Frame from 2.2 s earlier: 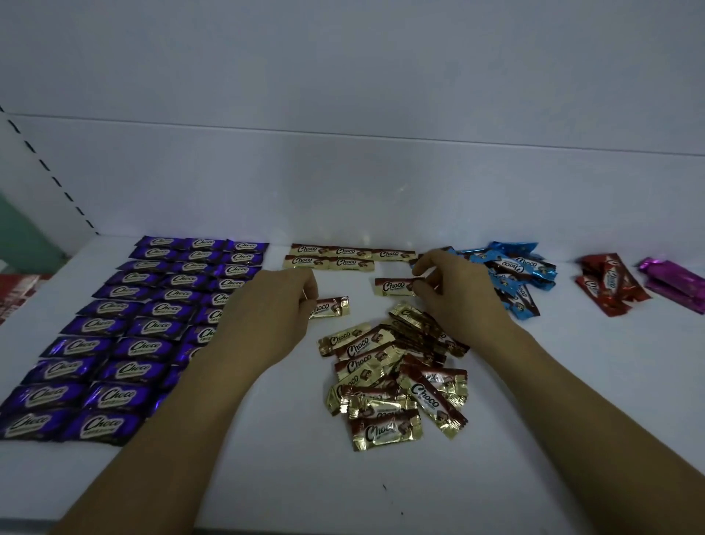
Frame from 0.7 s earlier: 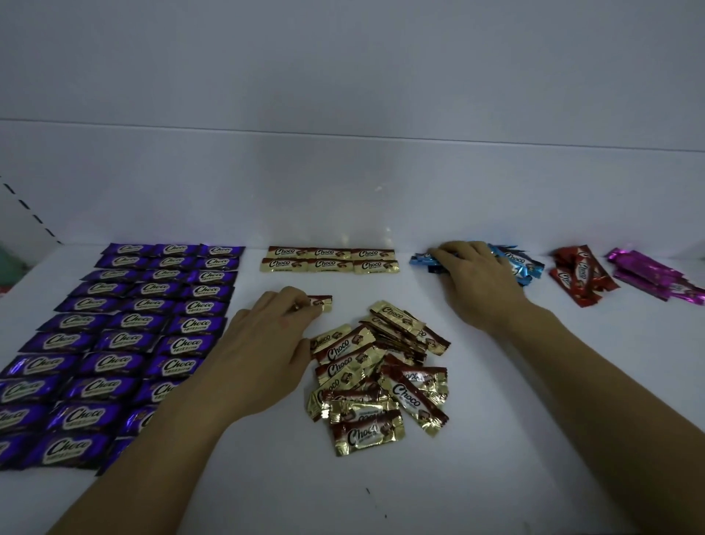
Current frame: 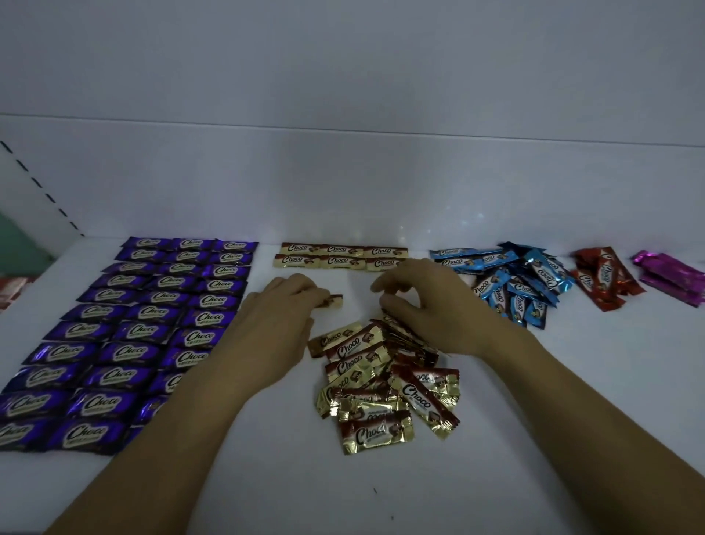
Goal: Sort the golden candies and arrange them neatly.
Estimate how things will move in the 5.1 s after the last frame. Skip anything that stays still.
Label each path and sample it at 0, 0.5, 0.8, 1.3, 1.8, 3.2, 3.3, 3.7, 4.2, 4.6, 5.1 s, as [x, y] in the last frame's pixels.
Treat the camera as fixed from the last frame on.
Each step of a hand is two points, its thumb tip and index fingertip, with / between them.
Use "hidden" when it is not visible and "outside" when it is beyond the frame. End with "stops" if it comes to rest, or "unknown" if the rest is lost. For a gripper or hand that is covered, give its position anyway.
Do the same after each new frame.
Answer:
gold Choco candy: [322, 301] [304, 319] [298, 324] [287, 299] [292, 278] stops
gold Choco candy: [355, 343] [355, 340] [364, 310] [353, 298] [342, 280] stops
gold Choco candy: [334, 338] [334, 338] [334, 338] [334, 338] [334, 338] [334, 338] [339, 342] [332, 336] [328, 338] [324, 339] [310, 322]
gold Choco candy: hidden hidden hidden hidden hidden [418, 323] [418, 324] [407, 323] [409, 317] [409, 311] [396, 289]
left hand: [311, 313]/[333, 282] [294, 304]/[310, 304] [284, 311]/[308, 299] [264, 309]/[277, 298] [291, 278]/[302, 275] [342, 345]/[350, 311] [344, 348]/[350, 323] [328, 319]/[341, 313] [334, 343]/[340, 314] [326, 342]/[335, 317] [299, 317]/[315, 307]
right hand: [383, 292]/[371, 284] [358, 332]/[347, 323] [370, 308]/[366, 305] [360, 294]/[357, 285] [346, 280]/[339, 275] [405, 300]/[390, 295] [405, 310]/[394, 302] [401, 335]/[389, 315] [405, 321]/[400, 300] [416, 314]/[408, 295] [399, 292]/[390, 287]

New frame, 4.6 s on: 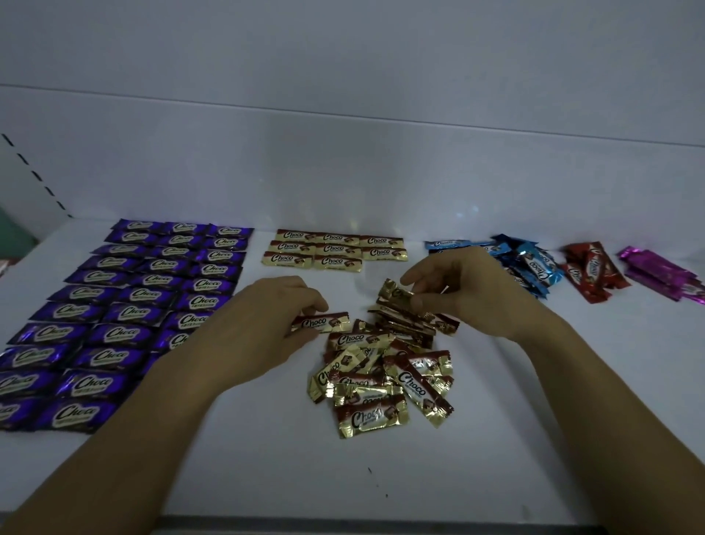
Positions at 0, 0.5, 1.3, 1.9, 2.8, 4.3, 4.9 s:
gold Choco candy: [321, 323] [307, 308] [304, 293] [291, 282] [285, 273] stops
gold Choco candy: [405, 298] [392, 278] [387, 267] stops
gold Choco candy: hidden [406, 307] [411, 306] [353, 292] [334, 277] stops
gold Choco candy: hidden hidden hidden hidden hidden [425, 313] [400, 285]
gold Choco candy: hidden hidden hidden hidden hidden [338, 344] [330, 304]
left hand: [322, 327]/[331, 303] [295, 302]/[312, 293] [302, 321]/[318, 290] [304, 313]/[309, 276] [294, 310]/[302, 283] [348, 332]/[351, 335] [310, 299]/[314, 301]
right hand: [412, 301]/[404, 283] [395, 281]/[386, 275] [408, 303]/[402, 289] [347, 289]/[349, 282] [344, 282]/[329, 278] [429, 330]/[413, 316] [420, 277]/[415, 266]

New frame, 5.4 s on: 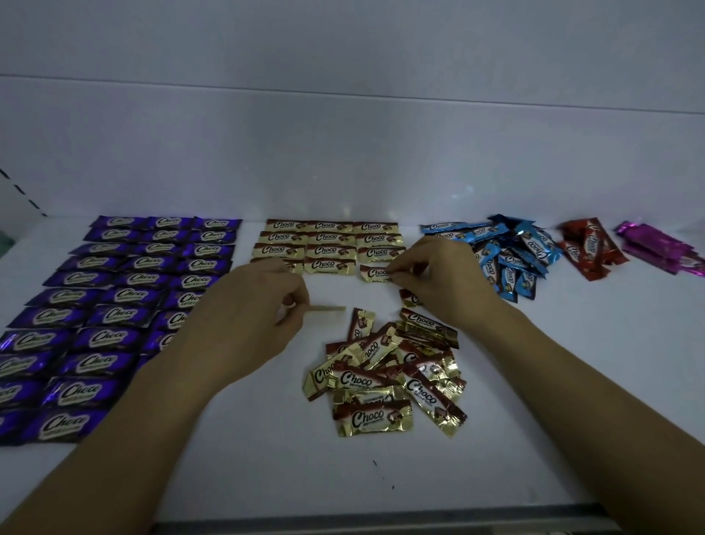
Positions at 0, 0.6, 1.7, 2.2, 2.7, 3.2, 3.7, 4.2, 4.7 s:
gold Choco candy: [383, 272] [383, 273] hidden hidden [378, 259] [382, 272] stops
gold Choco candy: [319, 308] [318, 319] [274, 290] [276, 283] stops
gold Choco candy: [411, 298] [431, 304] [325, 287] [329, 283] stops
gold Choco candy: [332, 370] [332, 370] [332, 370] [332, 370] [332, 370] [332, 370] [332, 370] [338, 364] [315, 353]
left hand: [302, 309]/[305, 308] [323, 318]/[320, 298] [285, 285]/[285, 271] [283, 283]/[281, 269] [282, 283]/[277, 266] [328, 295]/[332, 281] [342, 338]/[347, 320] [350, 383]/[354, 350] [332, 370]/[349, 352]
right hand: [393, 272]/[384, 265] [443, 303]/[435, 294] [329, 289]/[329, 278] [331, 282]/[327, 273] [358, 271]/[359, 253] [397, 270]/[389, 264] [398, 291]/[385, 276] [383, 356]/[366, 329] [383, 362]/[367, 338]

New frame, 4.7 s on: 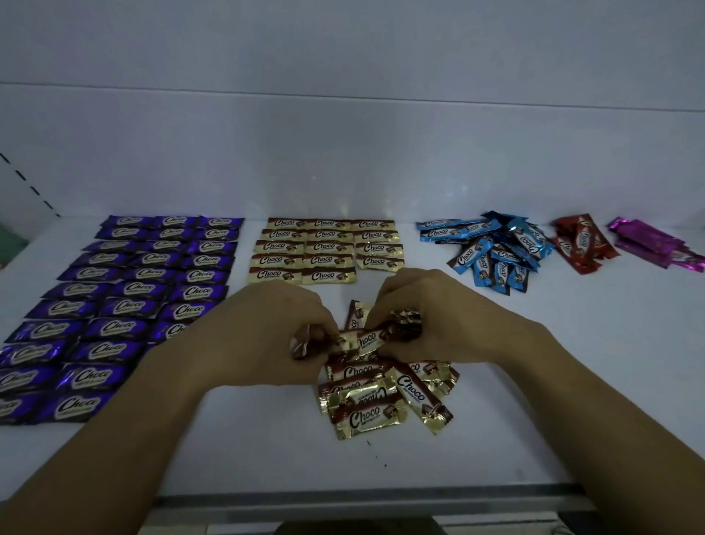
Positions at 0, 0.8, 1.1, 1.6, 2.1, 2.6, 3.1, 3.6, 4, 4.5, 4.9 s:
gold Choco candy: [313, 342] [299, 313] [297, 315] [293, 313] [290, 313] [271, 306] [271, 297] [273, 293] [276, 293] hidden hidden
gold Choco candy: [369, 339] [389, 281] [385, 282] [382, 276] hidden hidden hidden hidden hidden [381, 277] [381, 277]
gold Choco candy: [357, 317] [357, 317] [357, 317] [357, 317] [364, 313] [352, 314] [330, 296] stops
gold Choco candy: hidden [355, 338] [355, 338] [355, 338] [351, 328] [300, 364] [300, 364] [300, 364] [300, 364] [304, 357] [311, 338]
gold Choco candy: hidden hidden hidden hidden hidden hidden hidden hidden hidden [422, 306] [413, 330]
left hand: [328, 357]/[345, 340] [305, 317]/[306, 306] [303, 324]/[312, 313] [298, 320]/[307, 309] [284, 332]/[292, 303] [269, 314]/[276, 300] [267, 302]/[275, 299] [270, 298]/[278, 292] [271, 300]/[279, 292] [319, 357]/[328, 330] [309, 342]/[322, 336]
right hand: [378, 350]/[362, 327] [389, 290]/[387, 266] [388, 286]/[382, 278] [385, 281]/[379, 271] [363, 319]/[349, 305] [355, 324]/[346, 304] [333, 297]/[330, 296] [332, 294]/[327, 290] [336, 290]/[333, 282] [428, 309]/[412, 286] [430, 336]/[418, 325]

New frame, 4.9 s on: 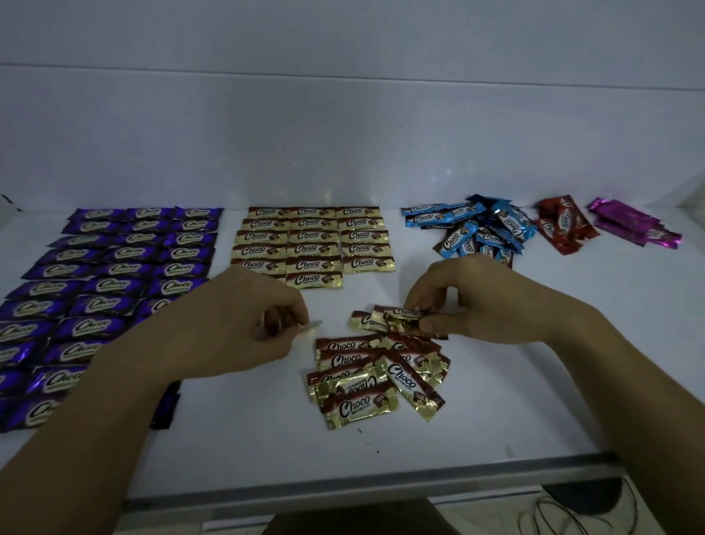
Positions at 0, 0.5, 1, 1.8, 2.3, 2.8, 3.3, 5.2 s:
gold Choco candy: [297, 329] [295, 322] [290, 316] [289, 320] [264, 320] [256, 315] [254, 306] [251, 304]
gold Choco candy: [401, 315] [380, 287] [374, 282] stops
gold Choco candy: hidden [402, 320] [402, 320] [409, 319] [391, 298] [321, 311] [320, 300] hidden
left hand: [296, 332]/[308, 326] [301, 329]/[311, 313] [295, 334]/[300, 318] [292, 332]/[298, 314] [264, 335]/[276, 322] [255, 322]/[266, 314] [254, 310]/[264, 302] [371, 333]/[364, 317]
right hand: [418, 321]/[405, 310] [386, 294]/[382, 275] [378, 287]/[372, 274] [420, 335]/[400, 304] [393, 299]/[372, 260] [317, 302]/[306, 297] [314, 307]/[307, 299] [418, 318]/[417, 301]

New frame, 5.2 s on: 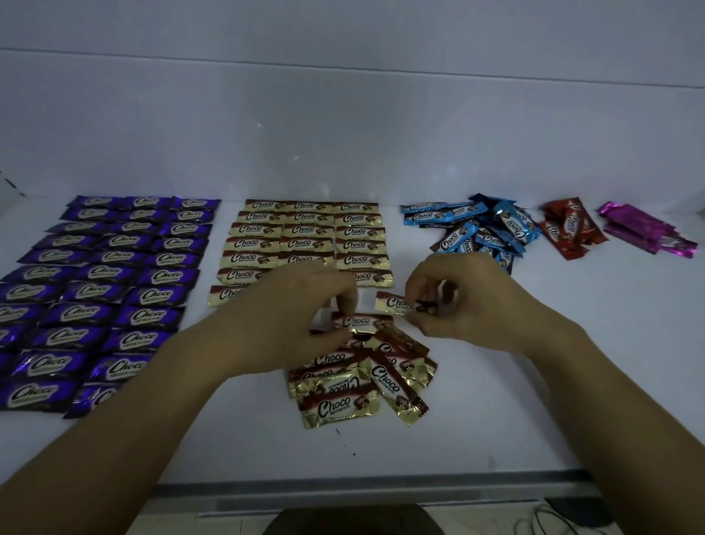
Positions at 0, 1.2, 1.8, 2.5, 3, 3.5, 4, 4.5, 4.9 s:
gold Choco candy: [402, 304] [366, 297] stops
gold Choco candy: [361, 322] [296, 323] [271, 341] [237, 334] [237, 315] stops
gold Choco candy: [395, 388] [393, 387] [372, 354] [296, 320] [291, 317] [285, 316] [300, 322] stops
small bunch of gold Choco candies: [336, 384] [336, 384] [336, 384] [336, 384] [336, 384] [336, 384] [336, 384] [388, 372] [438, 375]
left hand: [354, 333]/[350, 315] [285, 313]/[293, 308] [249, 343]/[248, 345] [234, 339]/[243, 333] [228, 322]/[237, 313] [229, 319]/[237, 312] [308, 400]/[326, 332] [375, 408]/[385, 356] [421, 398]/[419, 371]
right hand: [407, 319]/[407, 301] [378, 401]/[371, 349] [375, 358]/[375, 341] [297, 327]/[294, 319] [300, 321]/[291, 310] [296, 321]/[290, 311] [371, 335]/[368, 310] [419, 384]/[405, 338] [474, 387]/[474, 366]

